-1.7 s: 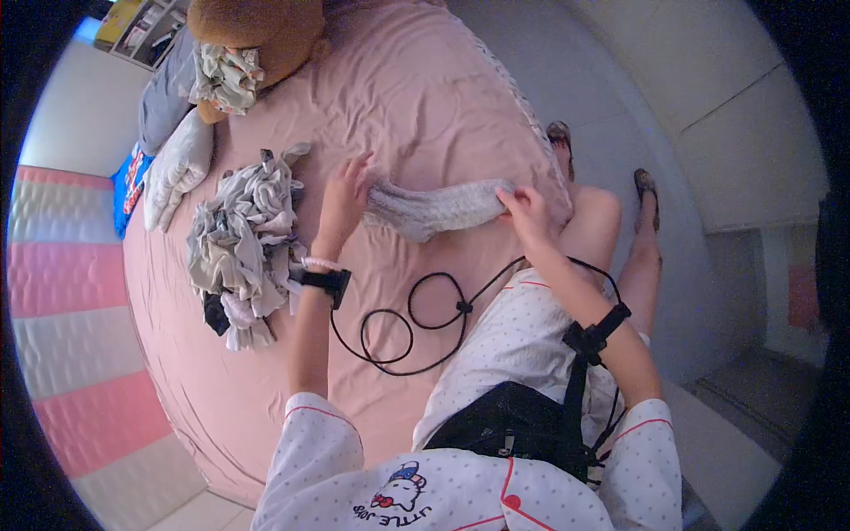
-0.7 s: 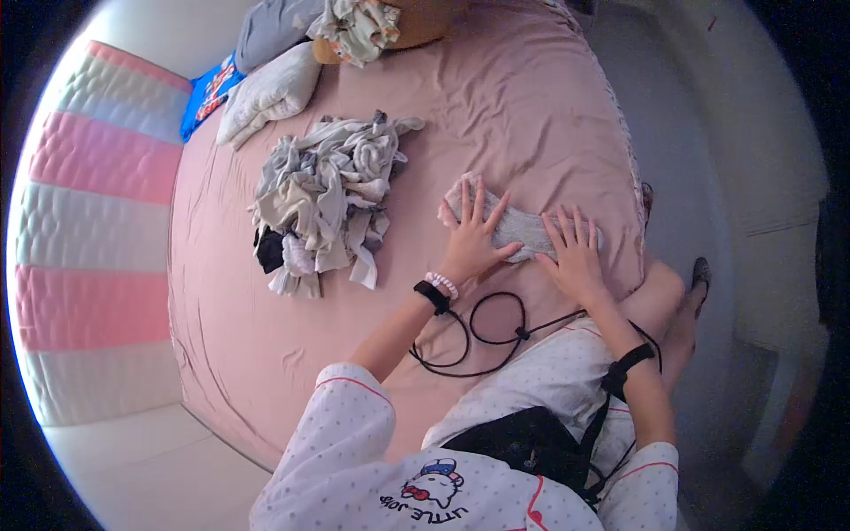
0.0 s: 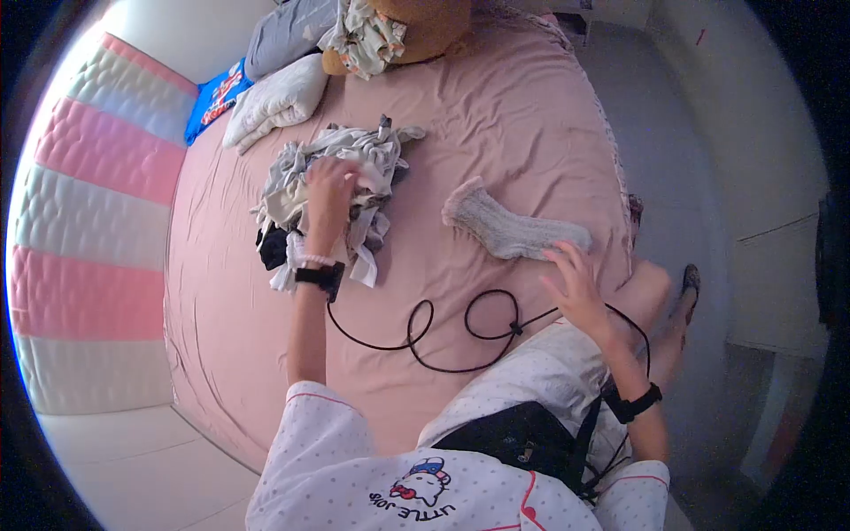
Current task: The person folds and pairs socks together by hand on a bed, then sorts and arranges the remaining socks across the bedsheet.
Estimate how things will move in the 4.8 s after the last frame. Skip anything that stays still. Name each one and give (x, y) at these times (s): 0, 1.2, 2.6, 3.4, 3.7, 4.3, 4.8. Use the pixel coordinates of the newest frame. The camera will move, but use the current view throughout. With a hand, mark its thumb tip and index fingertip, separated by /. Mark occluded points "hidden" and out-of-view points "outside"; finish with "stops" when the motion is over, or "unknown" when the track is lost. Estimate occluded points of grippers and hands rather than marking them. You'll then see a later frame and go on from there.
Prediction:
pale pink fuzzy sock: hidden (584, 301) (521, 267) (520, 224) (521, 226) (526, 230) (514, 228)
left hand: (354, 173)/(355, 168) (562, 324)/(579, 277) (457, 237)/(461, 227) (453, 183)/(462, 178) (455, 196)/(466, 192) (519, 245)/(528, 207) (404, 193)/(408, 178)
right hand: (548, 277)/(552, 248) (633, 290)/(632, 257) (593, 307)/(584, 296) (591, 254)/(584, 243) (589, 252)/(584, 243) (550, 258)/(541, 222) (554, 257)/(554, 223)

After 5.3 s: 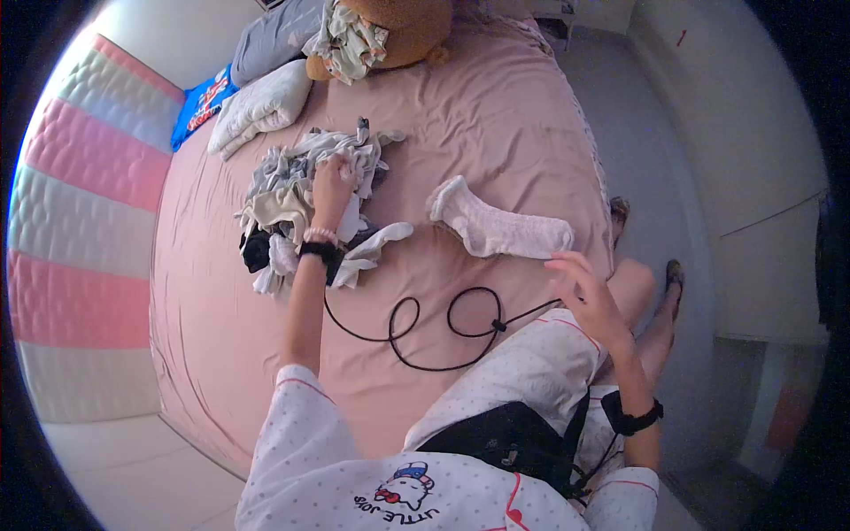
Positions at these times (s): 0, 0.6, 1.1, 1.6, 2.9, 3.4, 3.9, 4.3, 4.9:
pale pink fuzzy sock: (343, 179) (291, 164) (268, 180) (350, 292) (506, 232) (511, 226) (512, 226) (500, 223) (503, 227)
left hand: (351, 168)/(343, 158) (282, 150)/(271, 155) (221, 176)/(221, 173) (324, 229)/(323, 179) (459, 226)/(457, 188) (488, 247)/(470, 197) (496, 225)/(497, 185) (490, 235)/(495, 204) (493, 234)/(491, 197)
right hand: (558, 283)/(553, 263) (576, 299)/(570, 287) (571, 321)/(566, 311) (496, 343)/(500, 284) (564, 255)/(562, 239) (568, 221)/(573, 215) (528, 246)/(525, 214) (519, 260)/(514, 222) (533, 263)/(522, 224)

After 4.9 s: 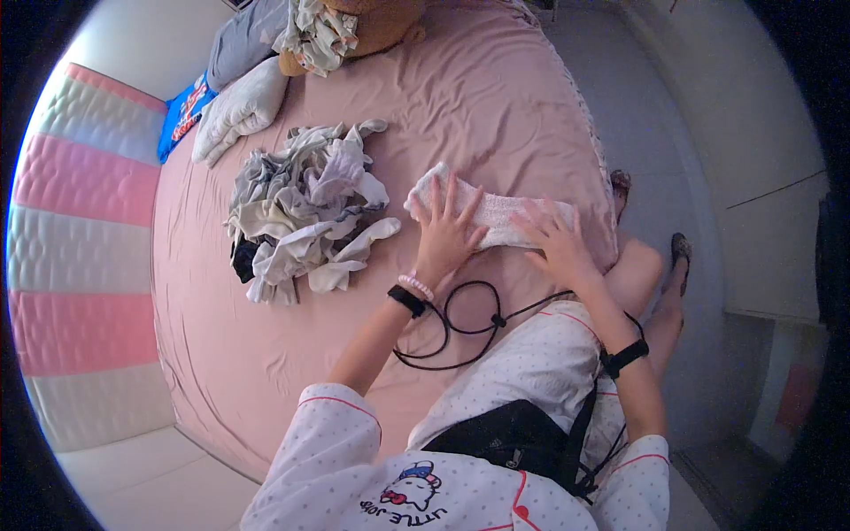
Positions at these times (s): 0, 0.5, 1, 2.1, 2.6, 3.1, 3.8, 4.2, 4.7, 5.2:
lavender fuzzy sock with white cuff: (339, 169) (336, 171) (379, 236) (503, 218) (495, 217) (500, 217) (498, 211) (513, 208) stops
lavender fuzzy sock with white cuff: hidden hidden hidden hidden hidden hidden hidden hidden (260, 282) (444, 312)
left hand: (486, 225)/(481, 186) (364, 168)/(353, 151) (339, 178)/(359, 163) (443, 192)/(442, 185) (436, 198)/(431, 177) (445, 199)/(434, 165) (487, 241)/(489, 193) (308, 275)/(299, 270) (247, 292)/(249, 290) (296, 308)/(313, 269)
right hand: (530, 253)/(516, 214) (535, 249)/(526, 211) (514, 285)/(521, 230) (568, 217)/(568, 205) (553, 217)/(568, 203) (567, 201)/(576, 194) (534, 228)/(520, 202) (551, 240)/(544, 208) (600, 276)/(605, 244) (485, 395)/(474, 316)

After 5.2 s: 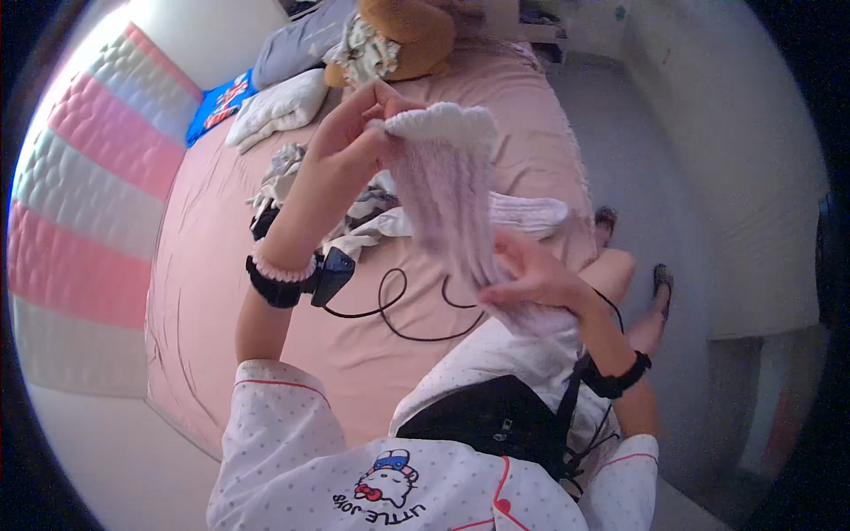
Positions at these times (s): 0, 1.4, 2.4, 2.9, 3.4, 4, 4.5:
lavender fuzzy sock with white cuff: (454, 219) (497, 222) (496, 209) (499, 206) (501, 209) (493, 212) (487, 222)
thin white sock: (372, 231) (372, 231) (372, 231) (372, 231) (372, 231) (372, 231) (411, 231)
left hand: (387, 128)/(402, 115) (495, 229)/(488, 173) (468, 206)/(456, 171) (470, 200)/(460, 165) (497, 206)/(493, 167) (466, 207)/(467, 185) (456, 220)/(460, 214)
right hand: (484, 287)/(476, 226) (538, 229)/(541, 225) (550, 203)/(552, 201) (548, 200)/(557, 187) (535, 236)/(531, 200) (515, 214)/(527, 195) (522, 214)/(529, 204)

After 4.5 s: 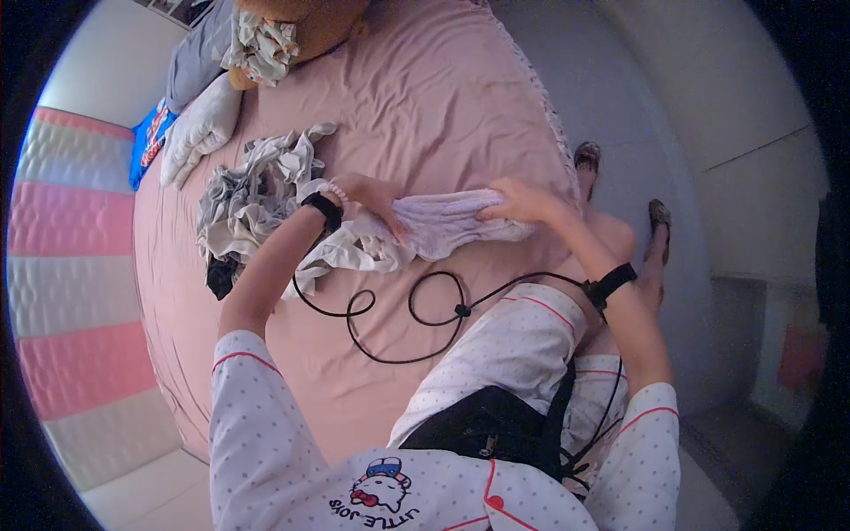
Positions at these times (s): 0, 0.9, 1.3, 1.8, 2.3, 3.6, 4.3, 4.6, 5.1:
lavender fuzzy sock with white cuff: (442, 220) (475, 160) (480, 166) stops
thin white sock: (359, 250) (414, 194) (413, 196) (409, 281) (421, 279) (422, 267) (422, 277) (417, 304) (411, 321)
left hand: (401, 239)/(408, 219) (448, 101)/(435, 82) (417, 215)/(415, 188) (381, 323)/(380, 295) (416, 277)/(426, 274) (399, 251)/(405, 242) (410, 279)/(419, 259) (386, 316)/(421, 280) (396, 324)/(420, 299)
right hand: (480, 213)/(490, 191) (510, 164)/(528, 152) (465, 188)/(465, 159) (445, 255)/(443, 243) (423, 292)/(434, 283) (438, 252)/(440, 253) (425, 257)/(421, 254) (409, 271)/(397, 280) (408, 264)/(404, 274)

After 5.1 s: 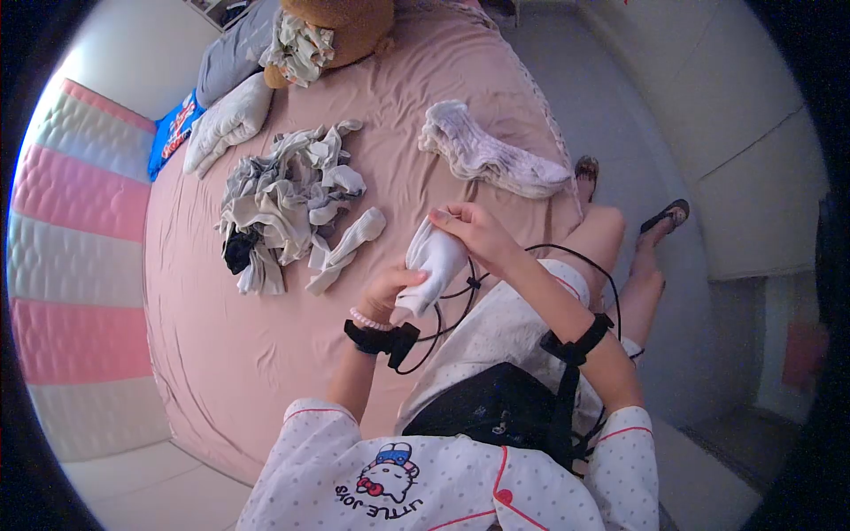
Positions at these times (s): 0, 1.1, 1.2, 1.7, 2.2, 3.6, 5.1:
thin white sock: (430, 265) (402, 316) (422, 283) (438, 214) (443, 219) (458, 198) (461, 204)
left hand: (417, 265)/(438, 252) (358, 280)/(445, 264) (352, 256)/(435, 233) (353, 217)/(389, 212) (384, 190)/(391, 199) (416, 182)/(417, 179) (461, 222)/(467, 190)
right hand: (431, 210)/(426, 223) (391, 265)/(385, 293) (413, 251)/(399, 263) (526, 180)/(519, 175) (506, 211)/(508, 207) (484, 232)/(473, 215) (491, 252)/(487, 222)

